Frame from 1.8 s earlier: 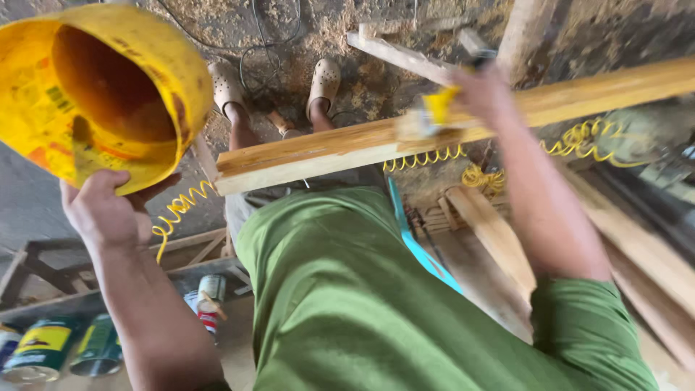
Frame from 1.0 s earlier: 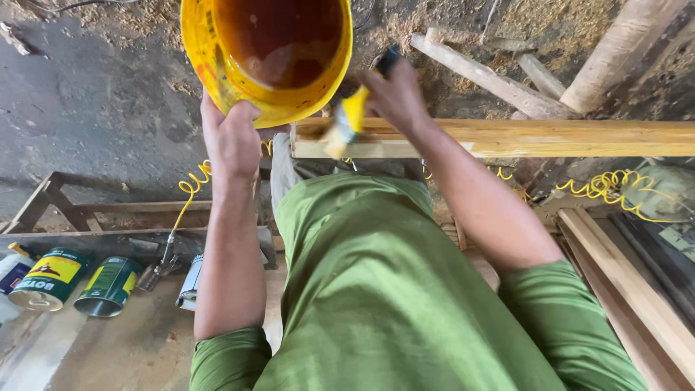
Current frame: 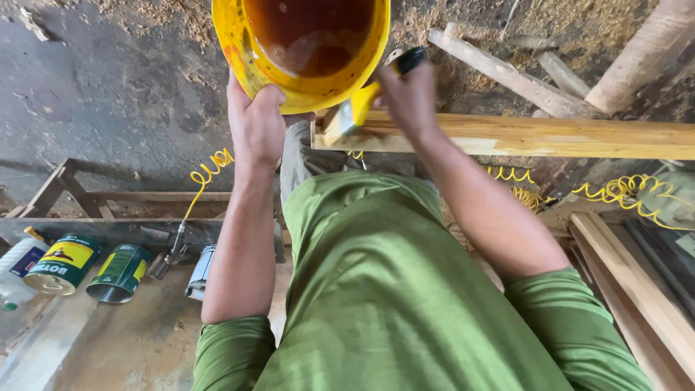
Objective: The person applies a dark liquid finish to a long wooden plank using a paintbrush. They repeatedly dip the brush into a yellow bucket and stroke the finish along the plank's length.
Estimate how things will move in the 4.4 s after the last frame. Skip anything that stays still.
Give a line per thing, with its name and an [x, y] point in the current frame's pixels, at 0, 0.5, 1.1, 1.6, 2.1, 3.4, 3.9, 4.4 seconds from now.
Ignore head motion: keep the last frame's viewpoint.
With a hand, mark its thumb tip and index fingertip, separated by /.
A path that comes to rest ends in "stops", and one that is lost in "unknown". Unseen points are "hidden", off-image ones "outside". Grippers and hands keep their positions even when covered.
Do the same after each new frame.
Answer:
yellow plastic bucket: [301, 46] [299, 45] [285, 43] [278, 35] [276, 7] outside [291, 20] [295, 25]
yellow-handled paintbrush: [362, 103] [367, 106] [386, 110] [574, 137] [595, 177] [427, 162] [469, 191] [423, 193]
left hand: [277, 92]/[269, 45] [276, 92]/[270, 44] [273, 91]/[269, 54] [268, 90]/[253, 53] [272, 84]/[263, 41] [282, 73]/[280, 44] [275, 83]/[275, 49] [272, 82]/[273, 49]
right hand: [382, 66]/[385, 75] [384, 78]/[384, 86] [417, 82]/[420, 90] [605, 129]/[616, 139] [607, 188]/[611, 192] [418, 179]/[429, 184] [479, 203]/[476, 203] [420, 193]/[419, 196]

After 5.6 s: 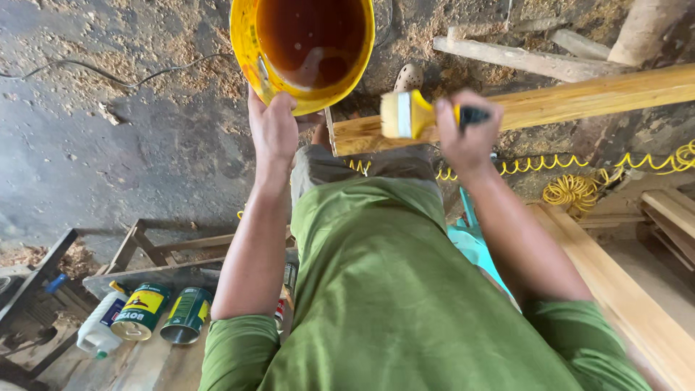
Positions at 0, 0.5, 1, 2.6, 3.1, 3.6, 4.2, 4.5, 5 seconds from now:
yellow plastic bucket: [303, 48] [302, 47] [299, 51] [418, 52] [480, 71] [478, 80] [396, 118] [332, 151] [315, 172]
yellow-handled paintbrush: [421, 115] [489, 82] [378, 34] hidden outside outside outside [556, 204] [365, 232]
left hand: [289, 96]/[280, 62] [286, 104]/[279, 78] [286, 116]/[279, 100] [403, 111]/[400, 74] [464, 122]/[460, 88] [459, 139]/[457, 103] [368, 171]/[371, 132] [302, 195]/[305, 156] [269, 199]/[259, 150]
right hand: [434, 99]/[442, 109] [499, 45]/[507, 45] [367, 44]/[376, 57] unknown

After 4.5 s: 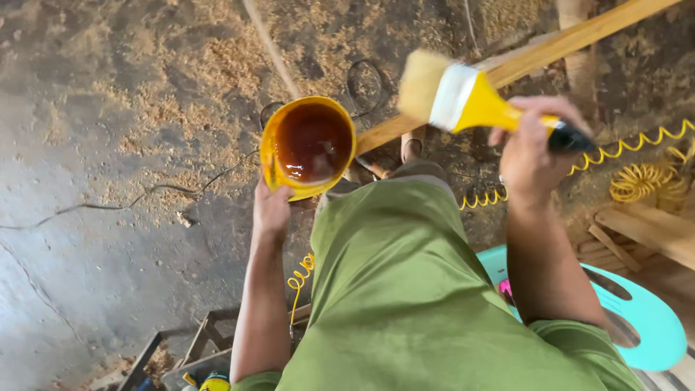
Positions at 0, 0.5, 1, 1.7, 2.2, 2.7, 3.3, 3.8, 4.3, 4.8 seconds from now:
yellow plastic bucket: [308, 148] [304, 172] [312, 179] [317, 181] [286, 177] [263, 180] [270, 181] [265, 174] [267, 171] [319, 159]
yellow-handled paintbrush: [483, 104] [328, 182] [342, 194] [376, 201] [387, 190] [403, 165] [421, 168] [337, 191] [368, 176] [499, 134]
left hand: [292, 188]/[289, 157] [271, 204]/[259, 167] [279, 210]/[266, 175] [280, 204]/[268, 168] [261, 208]/[264, 182] [241, 219]/[246, 199] [246, 217]/[252, 200] [242, 213]/[250, 197] [244, 210]/[249, 193] [292, 194]/[300, 178]
right hand: [527, 120]/[521, 115] [347, 184]/[345, 176] [361, 198]/[360, 186] [402, 223]/[411, 212] [399, 209]/[405, 201] [404, 188]/[406, 187] [409, 192]/[413, 185] [360, 212]/[357, 202] [376, 197]/[378, 192] [479, 154]/[479, 151]

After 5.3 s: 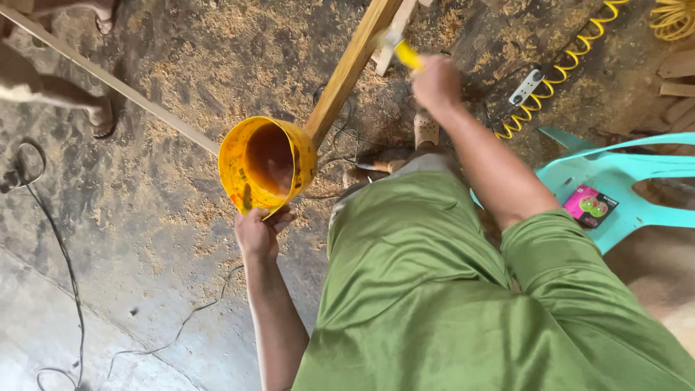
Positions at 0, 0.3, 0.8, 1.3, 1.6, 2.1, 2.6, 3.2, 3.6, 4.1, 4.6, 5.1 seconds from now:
yellow plastic bucket: [267, 167] [278, 161] [293, 146] [308, 141] [326, 130] [334, 63] outside outside outside outside outside outside
yellow-handled paintbrush: [403, 51] [375, 87] outside [406, 44] outside outside outside outside outside outside outside outside
left hand: [264, 209]/[266, 194] [274, 204]/[278, 190] [289, 189]/[293, 174] [312, 182]/[316, 170] [328, 171]/[328, 158] [332, 114]/[337, 100] [353, 37]/[357, 20] outside outside outside outside outside
right hand: [419, 73]/[417, 68] [400, 105]/[401, 104] outside [431, 52]/[427, 51] [453, 13]/[451, 13] outside outside outside outside outside outside outside

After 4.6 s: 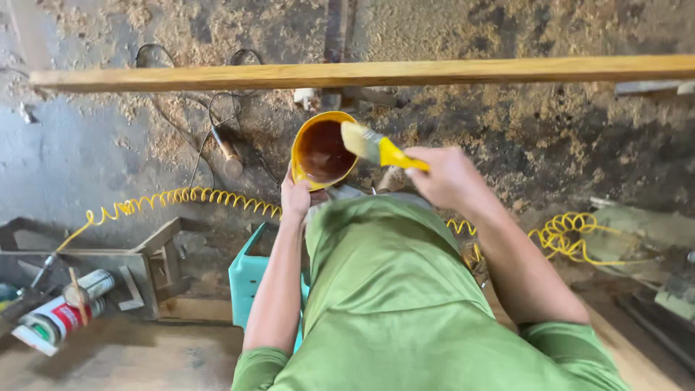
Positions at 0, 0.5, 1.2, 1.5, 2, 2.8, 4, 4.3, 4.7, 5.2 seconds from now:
yellow plastic bucket: [326, 150] [322, 144] [317, 145] [318, 145] [299, 151] [239, 171] [305, 154] [350, 159] [366, 163] [316, 174]
yellow-handled paintbrush: [386, 151] [329, 140] [344, 144] [349, 146] [345, 129] [321, 119] [526, 117] [424, 117] [583, 121] [379, 113]
left hand: [309, 182]/[308, 158] [299, 172]/[289, 144] [293, 166]/[294, 145] [294, 166]/[296, 147] [275, 177]/[280, 157] [222, 201]/[229, 190] [284, 183]/[293, 173] [330, 188]/[337, 177] [351, 195]/[356, 184] [306, 208]/[304, 198]
right hand: [413, 170]/[405, 153] [348, 150]/[352, 149] [366, 167]/[364, 151] [367, 169]/[367, 153] [355, 154]/[359, 143] [325, 141]/[328, 133] [498, 131]/[504, 126] [444, 134]/[440, 133] [557, 133]/[567, 125] [387, 135]/[384, 126]

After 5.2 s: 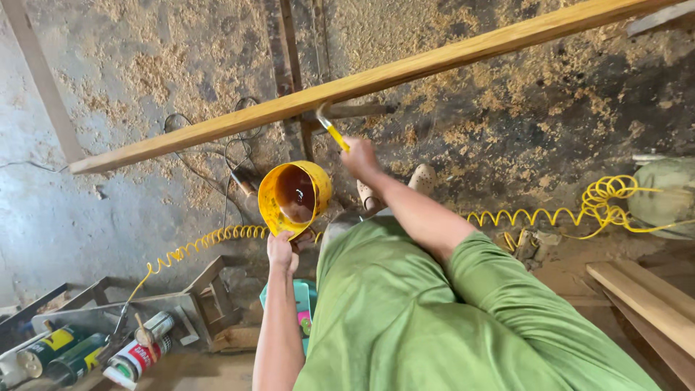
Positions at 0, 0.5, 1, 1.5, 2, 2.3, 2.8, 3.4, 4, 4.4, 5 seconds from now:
yellow plastic bucket: [294, 199] [308, 190] [342, 173] [380, 165] [408, 158] [407, 154] [411, 140] [462, 140] [482, 138] [518, 118] [537, 129]
yellow-handled paintbrush: [333, 131] [456, 97] [474, 84] [474, 92] [656, 55] [477, 94] [608, 42] [492, 143] [542, 140] [635, 75] outside
left hand: [290, 232]/[288, 223] [294, 218]/[295, 202] [323, 199]/[330, 186] [369, 194]/[374, 184] [396, 190]/[398, 180] [393, 183]/[394, 172] [392, 168]/[398, 153] [430, 153]/[422, 128] [450, 152]/[450, 136] [489, 146]/[493, 128] [525, 164]/[521, 153]
right hand: [346, 150]/[342, 142] [441, 122]/[446, 113] [475, 113]/[480, 97] [489, 117]/[486, 101] [619, 75]/[621, 69] [501, 109]/[498, 96] [603, 80]/[606, 74] [511, 160]/[514, 157] [556, 162]/[553, 146] [640, 106]/[647, 86] outside

